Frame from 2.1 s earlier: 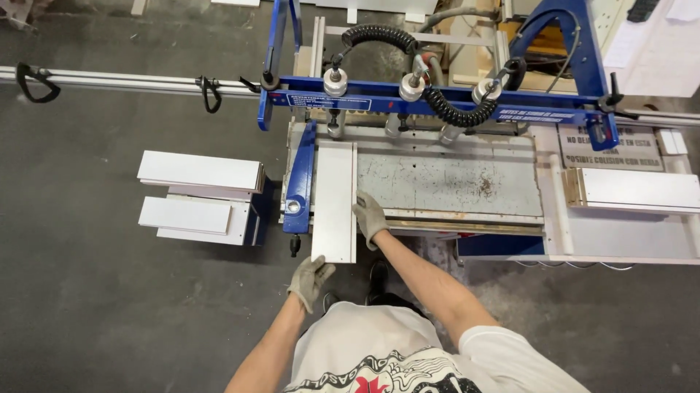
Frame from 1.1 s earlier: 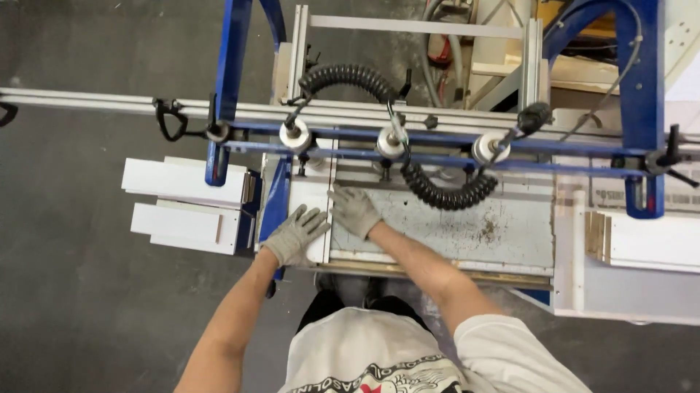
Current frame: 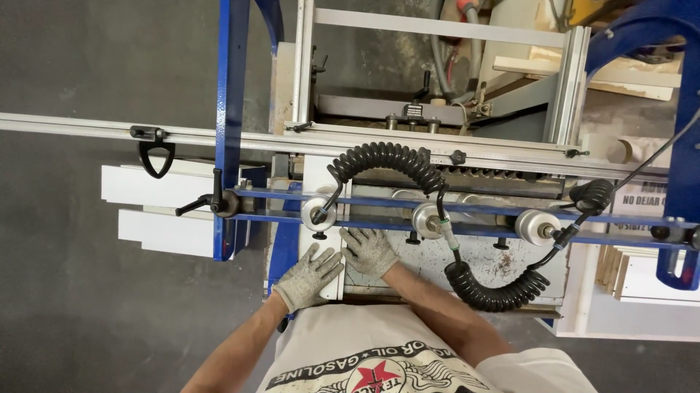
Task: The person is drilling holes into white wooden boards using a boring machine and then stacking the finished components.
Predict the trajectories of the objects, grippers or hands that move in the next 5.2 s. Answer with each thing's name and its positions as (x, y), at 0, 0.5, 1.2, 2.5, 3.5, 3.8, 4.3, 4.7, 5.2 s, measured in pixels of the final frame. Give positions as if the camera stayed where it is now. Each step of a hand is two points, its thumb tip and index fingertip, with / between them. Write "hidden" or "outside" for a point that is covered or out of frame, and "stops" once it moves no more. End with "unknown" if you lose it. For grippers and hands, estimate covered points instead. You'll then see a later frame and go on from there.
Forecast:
white grooved wooden board: (324, 227) (325, 228) (327, 229) (325, 243) (304, 366) (423, 382) (678, 295) (677, 257) (680, 264)
left hand: (326, 302)/(342, 268) (328, 302)/(343, 268) (329, 302)/(344, 269) (332, 290)/(311, 266) (297, 381)/(311, 355) (417, 378)/(409, 346) (411, 341)/(392, 323) (380, 342)/(363, 331) (327, 364)/(322, 352)
right hand: (345, 250)/(340, 234) (347, 250)/(341, 233) (347, 251)/(342, 235) (340, 290)/(346, 263) (349, 386)/(352, 374) outside/(432, 388) (673, 310)/(656, 305) (677, 269)/(662, 263) (465, 288)/(459, 279)

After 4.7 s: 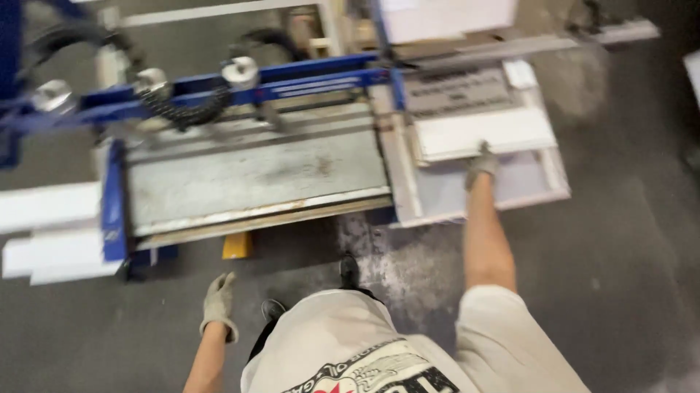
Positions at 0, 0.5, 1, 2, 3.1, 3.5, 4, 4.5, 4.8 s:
white grooved wooden board: (485, 133) (465, 133) stops
white grooved wooden board: (49, 254) (49, 254) (49, 254) (38, 250) (82, 311) (153, 275) (76, 315) (117, 272) (177, 233)
left hand: (232, 273)/(224, 275) (187, 315)/(193, 314) (107, 366)/(123, 360) (32, 339)/(59, 339) (83, 338)/(112, 332) (148, 315)/(156, 310) (88, 342)/(101, 355) (111, 305)/(127, 308) (159, 257)/(176, 262)
right hand: (488, 142)/(482, 146) (325, 217)/(322, 213) (124, 326)/(133, 312) (53, 267)/(51, 238) (101, 333)/(101, 300) (159, 266)/(166, 246) (111, 180)/(126, 163) (289, 163)/(301, 144) (186, 229)/(196, 213)

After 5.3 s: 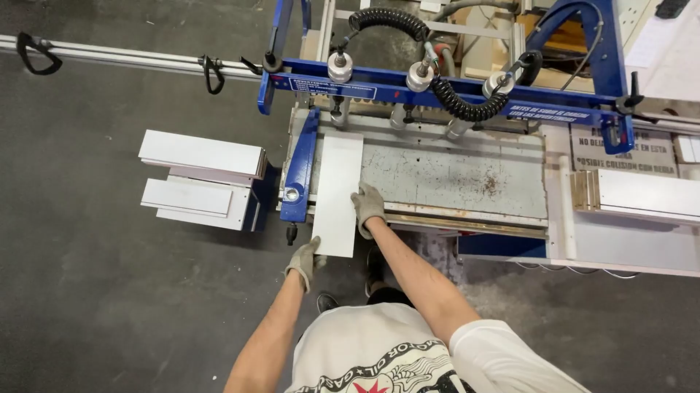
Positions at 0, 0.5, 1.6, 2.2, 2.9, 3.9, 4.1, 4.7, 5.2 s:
white grooved wooden board: (338, 194) (333, 157) (326, 147) (330, 152) (330, 151) (334, 151) (336, 153) (336, 150) (332, 209)
left hand: (318, 239)/(320, 248) (333, 232)/(332, 209) (322, 206)/(330, 175) (325, 209)/(337, 179) (325, 209)/(338, 179) (332, 210)/(339, 182) (332, 212)/(340, 179) (327, 198)/(313, 191) (316, 233)/(312, 244)
right hand: (352, 196)/(354, 193) (345, 159)/(352, 153) (348, 176)/(343, 157) (351, 182)/(347, 162) (351, 180)/(348, 162) (354, 180)/(349, 164) (355, 179)/(351, 156) (346, 210)/(352, 186) (335, 227)/(349, 231)

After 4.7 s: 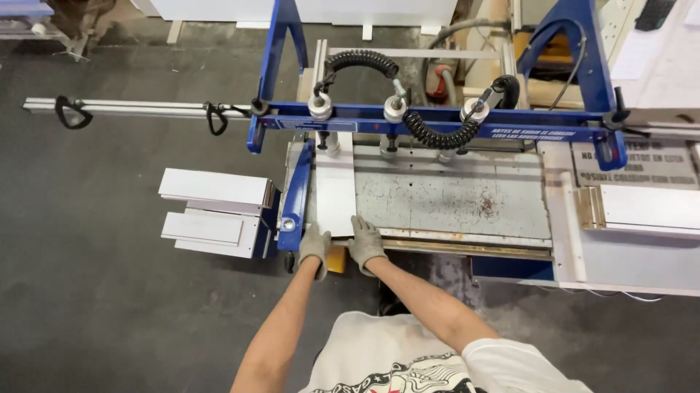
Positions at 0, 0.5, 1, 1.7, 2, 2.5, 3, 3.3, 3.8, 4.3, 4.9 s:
white grooved wooden board: (335, 182) (331, 241) (289, 298) (326, 228) (327, 209) (329, 188) (330, 183) stops
left hand: (328, 228)/(316, 222) (315, 265)/(314, 275) (195, 333)/(240, 322) (330, 277)/(335, 273) (334, 258)/(340, 273) (330, 246)/(336, 213) (331, 242)/(341, 209) (329, 242)/(340, 212) stops
right hand: (346, 240)/(351, 216) (333, 259)/(350, 261) (340, 274)/(324, 266) (339, 225)/(344, 208) (339, 209)/(346, 194) (339, 199)/(343, 184) (343, 204)/(345, 184) (343, 204)/(342, 180) (341, 202)/(342, 181) stops

